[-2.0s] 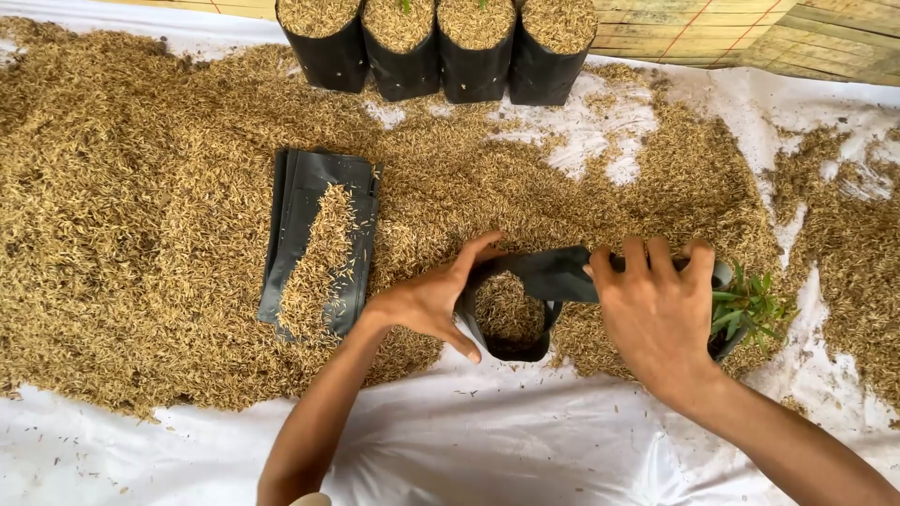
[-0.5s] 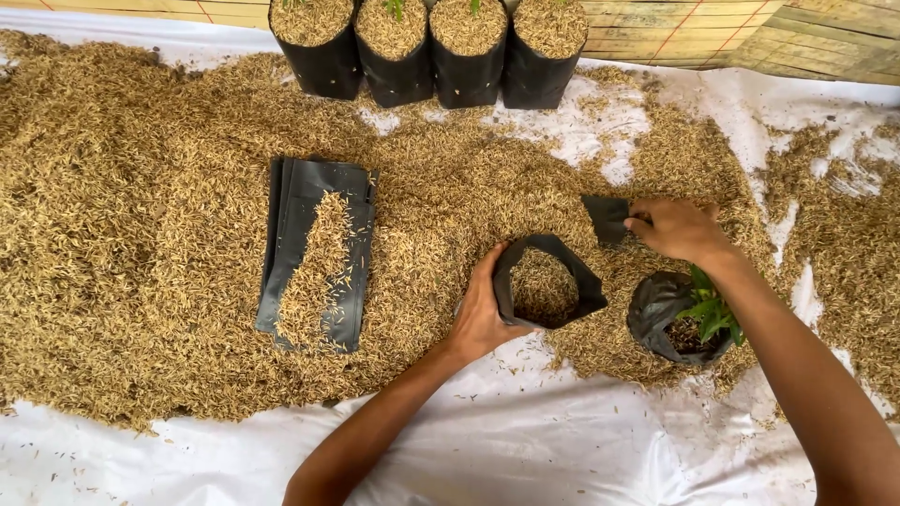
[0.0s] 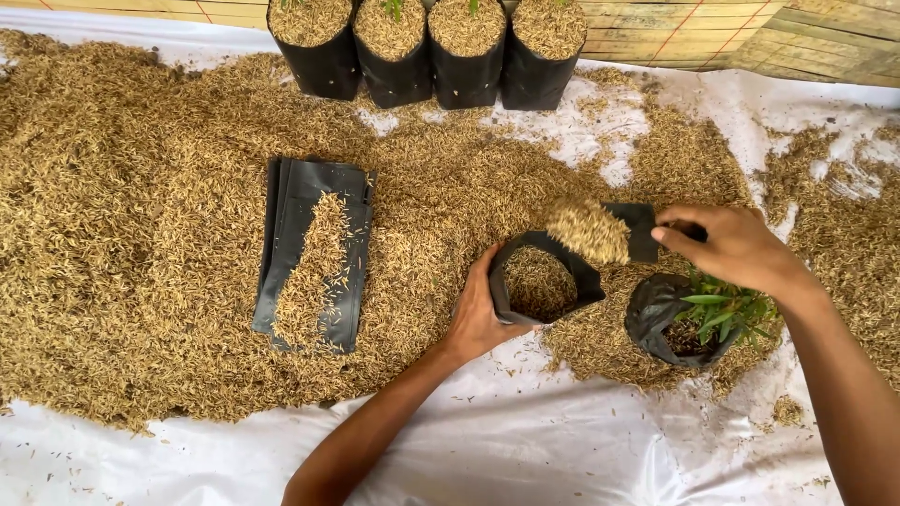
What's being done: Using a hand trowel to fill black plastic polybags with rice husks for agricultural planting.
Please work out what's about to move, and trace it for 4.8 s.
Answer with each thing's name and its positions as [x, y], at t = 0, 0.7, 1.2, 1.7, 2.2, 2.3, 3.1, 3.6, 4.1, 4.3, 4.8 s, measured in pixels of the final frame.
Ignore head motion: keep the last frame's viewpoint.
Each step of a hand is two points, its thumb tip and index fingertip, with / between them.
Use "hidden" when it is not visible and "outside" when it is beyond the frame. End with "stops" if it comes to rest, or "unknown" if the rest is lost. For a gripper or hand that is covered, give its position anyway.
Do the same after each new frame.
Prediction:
black hand trowel: [636, 232] [669, 195] [598, 212] [631, 204] [655, 232] [647, 257] [677, 277] [690, 241] [637, 283] [660, 301] [616, 287]
left hand: [541, 330]/[492, 246] [541, 329]/[493, 246] [538, 327]/[497, 243] [538, 342]/[500, 249] [501, 233]/[538, 215] [488, 220]/[542, 224] [516, 218]/[560, 240] [549, 262]/[559, 243] [520, 250]/[532, 241] [520, 257]/[534, 252] [522, 261]/[541, 249]
right hand: [655, 239]/[654, 222] [692, 195]/[687, 190] [612, 210]/[603, 204] [638, 201]/[650, 193] [667, 240]/[677, 218] [664, 264]/[669, 240] [664, 263]/[710, 262] [662, 256]/[679, 232] [620, 273]/[612, 273] [651, 281]/[641, 296] [604, 269]/[603, 281]

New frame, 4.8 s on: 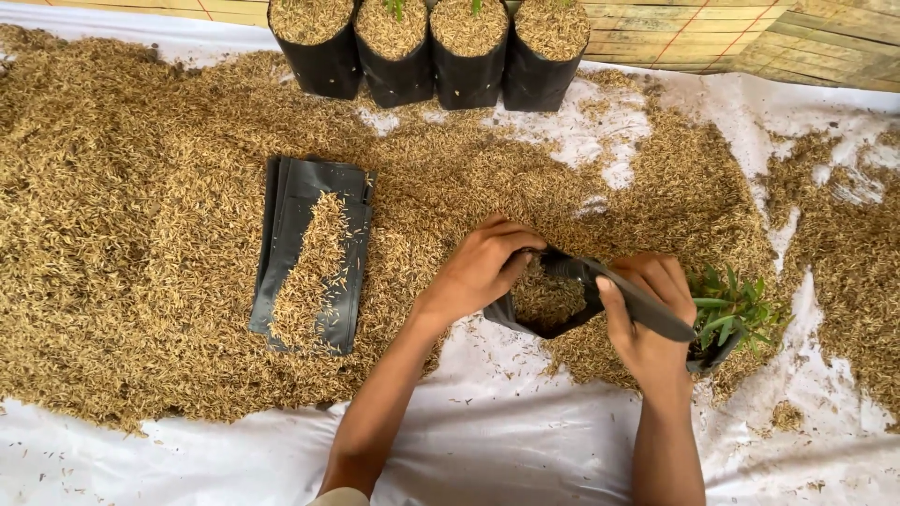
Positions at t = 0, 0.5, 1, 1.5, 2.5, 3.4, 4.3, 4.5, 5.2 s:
black hand trowel: [616, 287] [613, 313] [596, 339] [620, 354] [637, 300] [605, 314] [596, 298] [589, 304] [585, 323]
left hand: [521, 260]/[541, 249] [511, 256]/[521, 241] [509, 254]/[518, 244] [501, 255]/[517, 255] [527, 327]/[546, 256] [508, 260]/[520, 248] [509, 250]/[516, 245] stops
right hand: [604, 268]/[603, 281] [597, 298]/[590, 304] [581, 327]/[570, 332] [612, 351]/[600, 337] [628, 295]/[622, 303] [591, 303]/[584, 312] [582, 283]/[572, 292] [571, 291]/[567, 293] [568, 312]/[558, 317]

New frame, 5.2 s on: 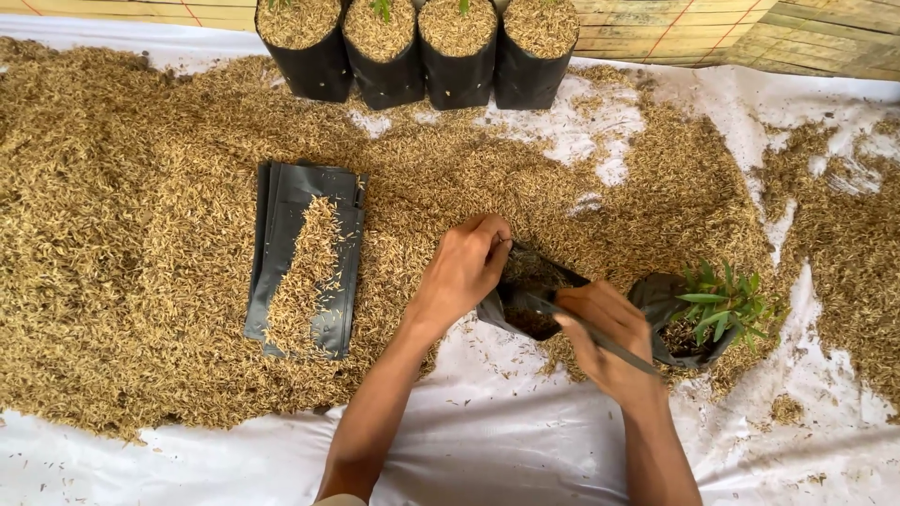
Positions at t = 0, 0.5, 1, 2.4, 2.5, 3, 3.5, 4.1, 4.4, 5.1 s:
black hand trowel: [577, 325] [586, 332] [597, 319] [657, 288] [636, 282] [635, 277] [607, 280] [574, 317] [574, 329] [599, 378]
left hand: [500, 249]/[507, 248] [500, 251]/[508, 248] [506, 269]/[540, 266] [514, 275]/[544, 254] [515, 275]/[546, 251] [503, 256]/[513, 244] [503, 258]/[513, 251] [504, 257]/[511, 252] [501, 255]/[509, 250] [490, 253]/[507, 256]
right hand: [559, 314]/[551, 318] [566, 318]/[557, 327] [581, 305]/[572, 312] [625, 271]/[625, 259] [623, 271]/[621, 250] [616, 270]/[614, 258] [581, 269]/[576, 278] [555, 303]/[550, 306] [556, 318]/[550, 324] [593, 380]/[569, 354]

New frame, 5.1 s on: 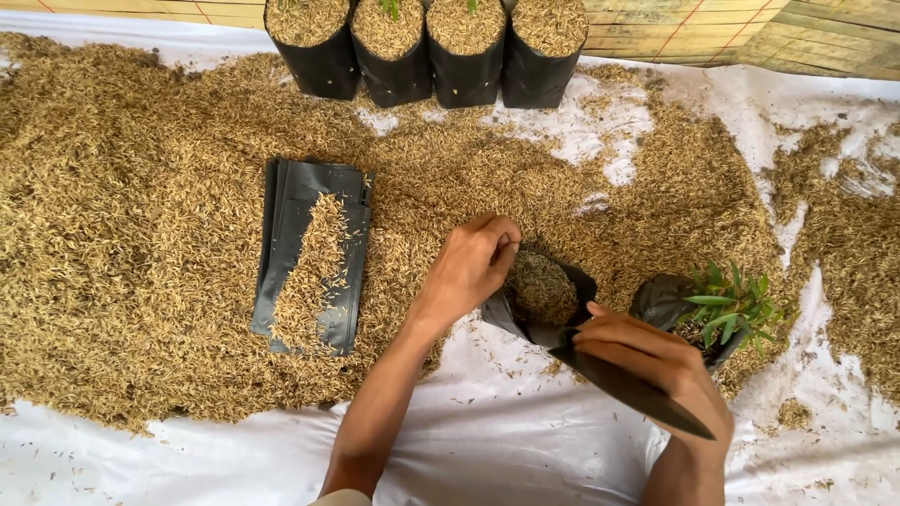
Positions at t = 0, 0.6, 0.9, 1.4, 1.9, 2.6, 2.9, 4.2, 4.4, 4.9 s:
black hand trowel: [607, 375] [609, 354] [624, 355] [630, 339] [637, 310] [627, 279] [631, 277] [637, 311] [622, 319] [600, 301]
left hand: [497, 250]/[515, 253] [505, 253]/[517, 247] [507, 267]/[535, 275] [511, 272]/[548, 255] [510, 274]/[546, 256] [530, 268]/[549, 248] [552, 260]/[551, 252] stops
right hand: [601, 377]/[577, 351] [625, 378]/[586, 339] [629, 372]/[604, 337] [624, 344]/[614, 324] [628, 306]/[624, 306] [603, 273]/[607, 267] [607, 262]/[608, 262] [625, 303]/[611, 303] [599, 304]/[592, 312] [548, 290]/[559, 276]

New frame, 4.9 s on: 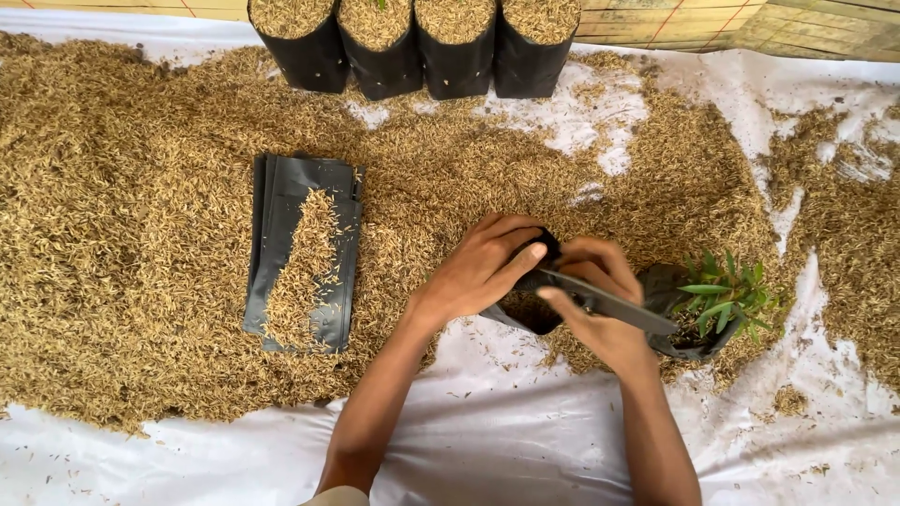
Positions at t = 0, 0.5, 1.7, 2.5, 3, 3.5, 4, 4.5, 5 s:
black hand trowel: [591, 295] [635, 207] [629, 178] [593, 271] [652, 176] [565, 189] [620, 173] [625, 273] [635, 303]
left hand: [543, 252]/[546, 244] [507, 255]/[527, 244] [509, 245]/[524, 232] [497, 242]/[510, 233] [498, 244]/[510, 241] [502, 250]/[509, 238] [514, 230]/[508, 231] stops
right hand: [538, 285]/[549, 271] [619, 234]/[632, 199] [653, 179]/[645, 165] [612, 276]/[603, 239] [680, 178]/[680, 155] [581, 202]/[573, 198] [640, 182]/[644, 168] [648, 279]/[639, 256] [653, 307]/[678, 283]

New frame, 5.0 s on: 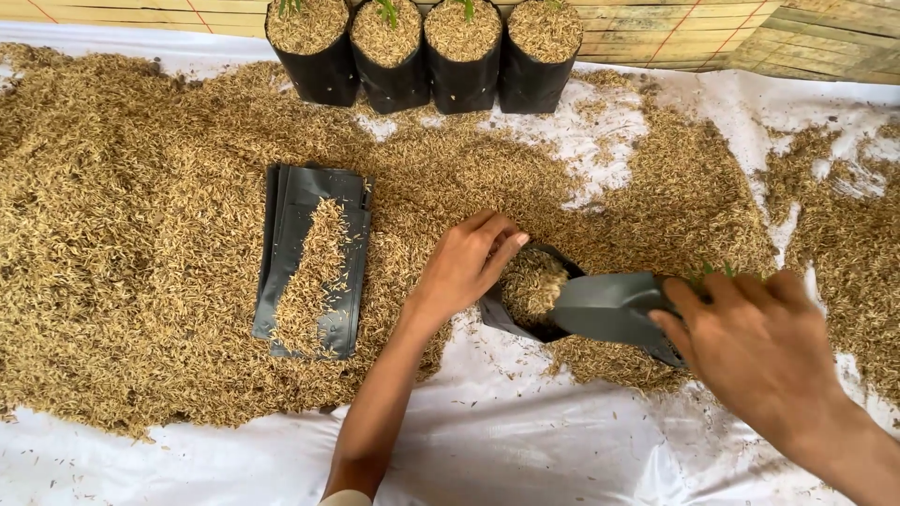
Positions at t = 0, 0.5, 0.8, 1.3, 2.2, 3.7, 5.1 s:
black hand trowel: [640, 309] [694, 200] [670, 249] [652, 280] [607, 291] [606, 320] [624, 329]
left hand: [521, 236]/[514, 238] [520, 237]/[547, 236] [529, 234]/[551, 238] [530, 238]/[552, 239] [528, 259]/[528, 248] [527, 265]/[538, 260] [539, 258]/[526, 276]
right hand: [657, 314]/[681, 290] [688, 228]/[708, 215] [620, 256]/[632, 241] [628, 282]/[631, 276] [580, 276]/[579, 294] [590, 312]/[581, 313] [602, 317]/[597, 323]

